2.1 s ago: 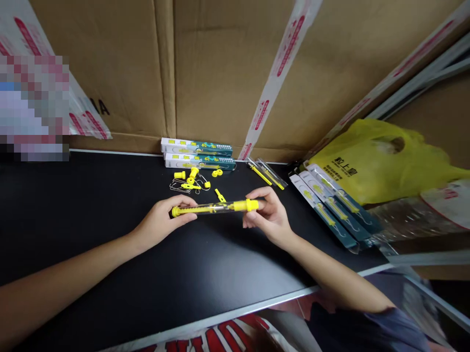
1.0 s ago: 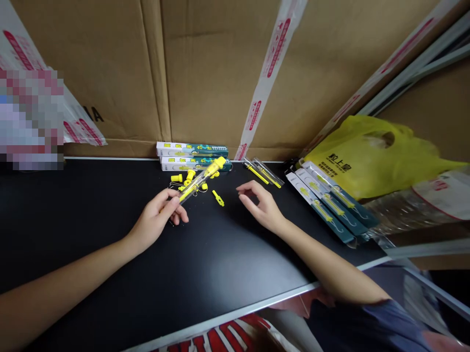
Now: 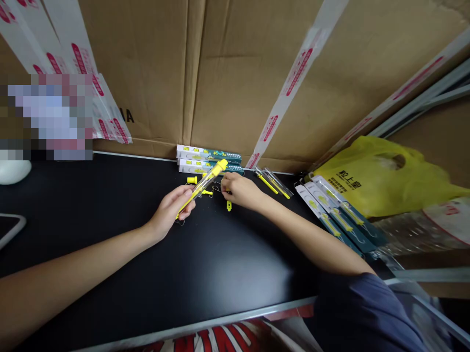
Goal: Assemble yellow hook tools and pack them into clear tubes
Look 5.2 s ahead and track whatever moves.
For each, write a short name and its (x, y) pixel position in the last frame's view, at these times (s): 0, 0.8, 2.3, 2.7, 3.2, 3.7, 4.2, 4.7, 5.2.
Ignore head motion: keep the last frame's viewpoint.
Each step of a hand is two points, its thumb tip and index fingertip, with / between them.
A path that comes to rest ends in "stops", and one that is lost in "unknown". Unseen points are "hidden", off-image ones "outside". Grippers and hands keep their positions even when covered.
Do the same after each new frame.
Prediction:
yellow and clear tube spring scale with hook: (201, 188) (205, 189) (190, 184) (193, 187) (208, 197) (215, 214) (212, 219) (202, 230) (195, 252)
U-shaped metal wire handle: hidden hidden hidden (206, 178) (235, 211) (253, 229) (251, 229) (236, 223) (234, 231)
left hand: (194, 191)/(198, 192) (197, 194)/(200, 195) (187, 187)/(190, 189) (189, 189)/(191, 192) (202, 205)/(203, 205) (210, 218)/(212, 222) (211, 223)/(213, 226) (215, 223)/(211, 223) (218, 240)/(215, 242)
right hand: (225, 192)/(225, 194) (238, 184)/(233, 183) (200, 188)/(199, 188) (210, 178)/(210, 178) (238, 202)/(240, 200) (242, 207)/(235, 200) (239, 212)/(231, 203) (240, 211)/(238, 207) (236, 224)/(229, 225)

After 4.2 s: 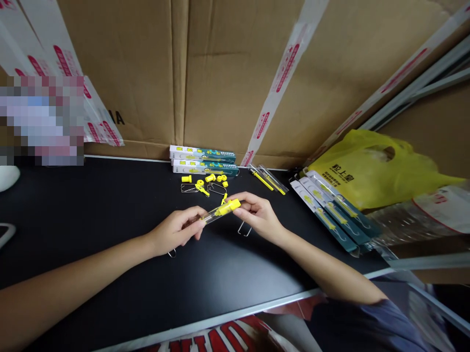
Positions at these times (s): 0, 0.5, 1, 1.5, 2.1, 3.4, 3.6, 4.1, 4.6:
yellow and clear tube spring scale with hook: (206, 219) (197, 230) (191, 253) (189, 255) (187, 260) (184, 257) (184, 258) (192, 259) (192, 265)
U-shaped metal wire handle: (246, 227) (231, 221) (229, 230) (227, 232) (226, 236) (224, 219) (225, 220) (216, 219) (228, 236)
left hand: (206, 223)/(208, 226) (210, 223)/(207, 223) (213, 239)/(211, 242) (214, 239)/(212, 244) (219, 231)/(211, 245) (212, 221)/(204, 251) (213, 222)/(209, 250) (213, 221)/(213, 237) (224, 244)/(215, 248)
right hand: (233, 211)/(226, 202) (234, 210)/(232, 206) (230, 223)/(223, 224) (228, 225)/(220, 224) (223, 228)/(219, 222) (213, 236)/(219, 252) (213, 238)/(218, 255) (218, 225)/(223, 243) (220, 219)/(224, 220)

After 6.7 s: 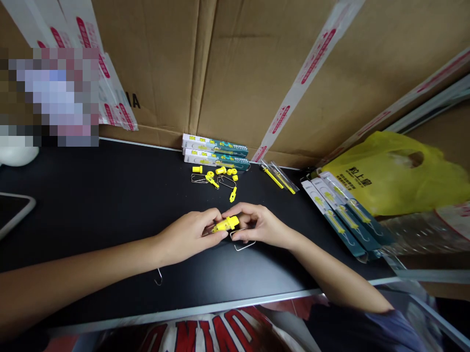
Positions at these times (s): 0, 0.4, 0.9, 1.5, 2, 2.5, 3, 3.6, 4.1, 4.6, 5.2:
yellow and clear tube spring scale with hook: (202, 238) (200, 237) (199, 237) (195, 245) (194, 249) (198, 238) (198, 245) (196, 246) (194, 243) (194, 245) (197, 248)
U-shaped metal wire handle: (243, 241) (241, 237) (238, 236) (240, 235) (234, 237) (236, 211) (235, 212) (236, 213) (232, 212) (233, 214) (235, 228)
left hand: (225, 233)/(216, 235) (224, 232)/(215, 234) (226, 231)/(217, 235) (227, 236)/(221, 239) (229, 233)/(227, 239) (228, 212)/(218, 226) (223, 210)/(216, 225) (226, 213)/(222, 230) (221, 211)/(220, 229) (221, 220)/(206, 244) (230, 228)/(227, 244)
right hand: (232, 241)/(223, 219) (230, 235)/(222, 219) (229, 233)/(223, 218) (235, 231)/(227, 220) (228, 231)/(219, 230) (229, 214)/(233, 220) (226, 219)/(234, 222) (228, 221)/(238, 225) (230, 220)/(235, 215) (233, 232)/(219, 214) (235, 234)/(228, 225)

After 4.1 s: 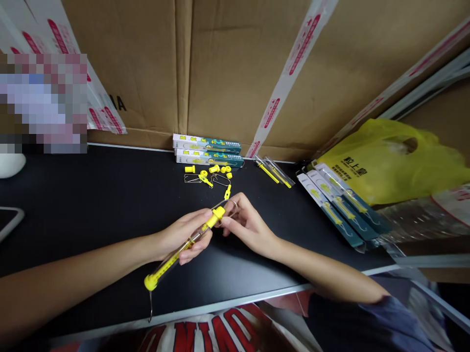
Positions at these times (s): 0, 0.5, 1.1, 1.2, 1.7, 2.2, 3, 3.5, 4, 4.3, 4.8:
yellow and clear tube spring scale with hook: (187, 245) (187, 247) (190, 250) (191, 253) (190, 255) (194, 251) (195, 258) (193, 259) (194, 254) (196, 241) (194, 251)
U-shaped metal wire handle: (225, 211) (225, 213) (228, 227) (223, 234) (206, 238) (212, 248) (214, 261) (218, 264) (217, 259) (223, 242) (222, 248)
left hand: (213, 211)/(214, 229) (214, 220)/(199, 245) (223, 228)/(221, 244) (221, 226)/(219, 247) (221, 227)/(217, 249) (226, 244)/(214, 247) (227, 257)/(213, 261) (220, 256)/(208, 259) (215, 247)/(207, 244) (219, 235)/(209, 239) (221, 238)/(213, 245)
right hand: (223, 220)/(228, 214) (225, 232)/(212, 214) (228, 233)/(222, 224) (227, 236)/(221, 224) (228, 241)/(223, 233) (229, 240)/(223, 231) (228, 257)/(230, 247) (224, 256)/(229, 249) (219, 248)/(225, 242) (226, 221)/(227, 226) (223, 215)/(233, 231)

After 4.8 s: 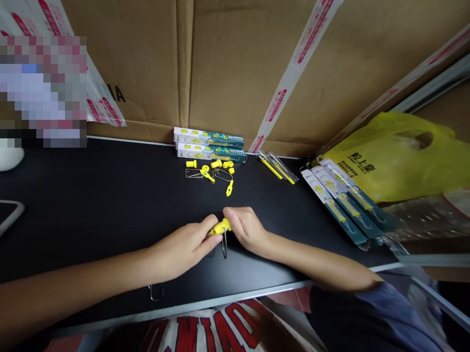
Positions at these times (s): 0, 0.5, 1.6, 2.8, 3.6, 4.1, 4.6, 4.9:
yellow and clear tube spring scale with hook: (195, 246) (194, 231) (193, 231) (242, 209) (255, 190) (253, 192) (254, 190) (241, 196)
U-shaped metal wire handle: (224, 243) (207, 215) (220, 210) (247, 193) (260, 179) (259, 182) (259, 179) (253, 184)
left hand: (223, 234)/(215, 240) (214, 203)/(218, 218) (210, 205)/(222, 224) (228, 231)/(230, 227) (226, 285)/(236, 285) (224, 290)/(231, 293) (219, 292)/(223, 301) (218, 238)/(219, 231)
right hand: (224, 211)/(234, 227) (230, 207)/(227, 208) (227, 196)/(230, 198) (249, 178)/(243, 182) (271, 153)/(258, 169) (269, 154)/(258, 169) (267, 156)/(258, 169) (260, 163)/(251, 175)

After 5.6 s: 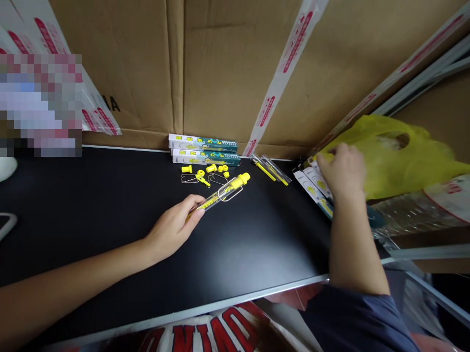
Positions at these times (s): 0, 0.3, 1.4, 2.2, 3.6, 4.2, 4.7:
yellow and clear tube spring scale with hook: (217, 198) (217, 199) (210, 195) (213, 208) (200, 204) (205, 231) (228, 207)
U-shaped metal wire handle: (230, 193) (231, 194) (220, 187) (222, 198) (215, 202) hidden hidden
white and teal product box: (327, 173) (340, 187) (252, 220) (260, 226) (268, 208) (253, 227) (268, 213)
left hand: (203, 210)/(206, 206) (202, 210)/(206, 207) (201, 202)/(203, 209) (210, 213)/(208, 222) (196, 204)/(194, 208) (208, 232)/(214, 211) (198, 216)/(196, 208)
right hand: (316, 156)/(324, 156) (315, 168)/(336, 172) (225, 224)/(209, 210) (215, 231)/(217, 213) (232, 212)/(228, 202) (213, 239)/(204, 224) (227, 213)/(218, 203)

